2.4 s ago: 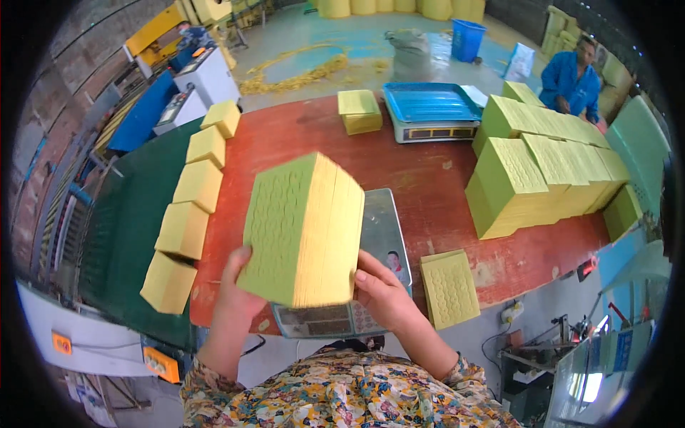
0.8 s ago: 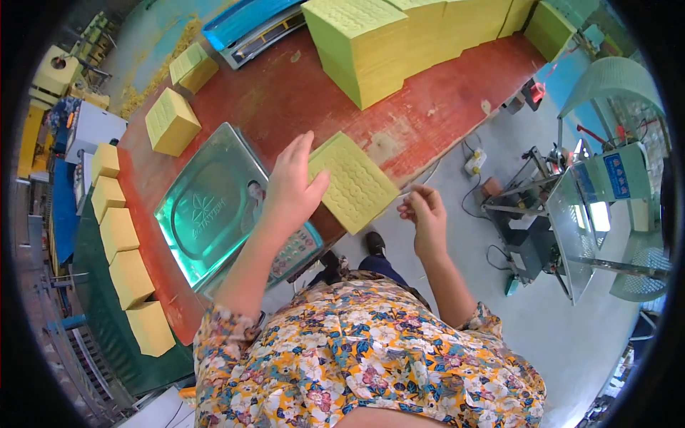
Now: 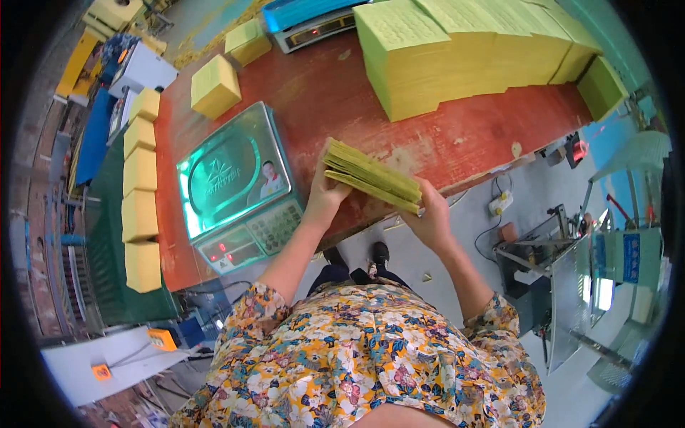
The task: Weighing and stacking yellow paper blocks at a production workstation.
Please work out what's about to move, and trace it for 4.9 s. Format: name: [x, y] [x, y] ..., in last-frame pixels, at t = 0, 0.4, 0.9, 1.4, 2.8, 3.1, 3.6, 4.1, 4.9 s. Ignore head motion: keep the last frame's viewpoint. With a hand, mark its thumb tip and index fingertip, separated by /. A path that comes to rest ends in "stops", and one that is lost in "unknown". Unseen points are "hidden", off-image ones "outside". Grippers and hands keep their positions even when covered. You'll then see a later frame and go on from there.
stack of yellow paper sheets: [372, 177] [380, 180] [381, 177] [372, 178] [384, 170] [419, 151] [441, 162] [404, 174] [177, 111]
thin bundle of yellow paper sheets: hidden hidden hidden hidden [362, 195] [347, 200] [351, 181] [342, 176] [342, 176]
left hand: [353, 178]/[336, 143] [361, 182]/[342, 147] [358, 175]/[350, 152] [356, 183]/[341, 171] [356, 180]/[337, 148] [357, 173]/[348, 178] [388, 159]/[378, 154] [387, 182]/[384, 160] [177, 112]/[186, 110]
right hand: [398, 207]/[406, 182] [392, 206]/[408, 168] [395, 205]/[406, 176] [386, 223]/[403, 176] [408, 169]/[410, 143] [444, 159]/[435, 149] [454, 180]/[442, 176] [436, 188]/[432, 165] [213, 96]/[219, 88]

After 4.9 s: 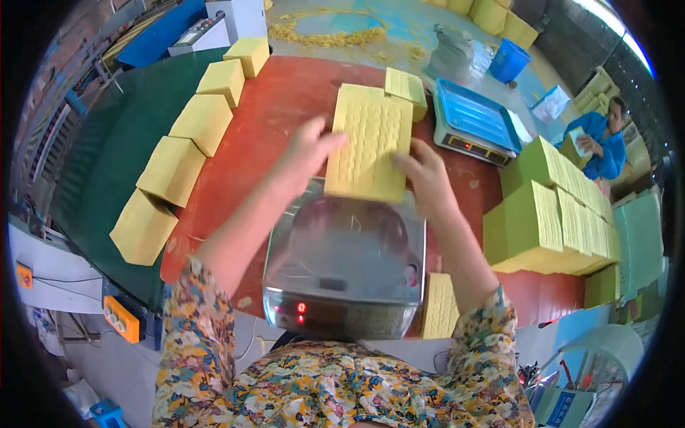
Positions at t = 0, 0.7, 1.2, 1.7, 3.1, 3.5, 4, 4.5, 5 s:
stack of yellow paper sheets: [369, 147] [358, 104] stops
thin bundle of yellow paper sheets: [441, 305] hidden hidden hidden [449, 316] [439, 319] [426, 319] [438, 316] [436, 305]
left hand: [345, 133]/[345, 134] [339, 100]/[341, 103] [336, 101]/[334, 104] [340, 101]/[346, 111] [430, 325]/[434, 305] [445, 325]/[447, 317] [436, 329]/[441, 323] [433, 317]/[441, 313] [423, 317]/[430, 304]
right hand: [397, 157]/[393, 146] [376, 106]/[377, 107] [372, 105]/[378, 111] [392, 111]/[387, 118] [451, 346]/[459, 336] [446, 368]/[465, 343] [453, 358]/[461, 337] [454, 346]/[462, 325] [455, 333]/[460, 319]

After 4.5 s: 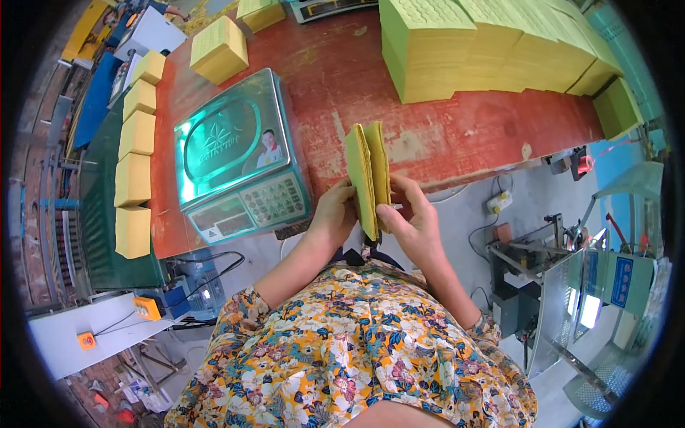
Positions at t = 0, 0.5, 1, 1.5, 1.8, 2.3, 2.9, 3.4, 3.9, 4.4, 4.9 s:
thin bundle of yellow paper sheets: [368, 179] [369, 168] [392, 161] [379, 145] [347, 154] stops
yellow paper block: [133, 232] [133, 232] [133, 232] [133, 232] [133, 232] [147, 222] [175, 240] [178, 247] [192, 123] [186, 134] [147, 153]
left hand: [357, 181]/[375, 175] [349, 185]/[357, 169] [354, 170]/[355, 156] [271, 189]/[264, 170] [128, 232]/[128, 229] [136, 225]/[136, 228] [166, 235]/[148, 218] [163, 239]/[175, 229] [183, 126]/[198, 109] [164, 161]/[160, 145] [130, 171]/[116, 162]
right hand: [380, 208]/[387, 178] [390, 193]/[394, 174] [398, 165]/[393, 150] [398, 162]/[394, 146] [349, 149]/[346, 133] [197, 266]/[197, 263] [210, 254]/[208, 252] [194, 259]/[186, 245] [193, 128]/[180, 104] [191, 134]/[183, 116] [158, 193]/[145, 182]

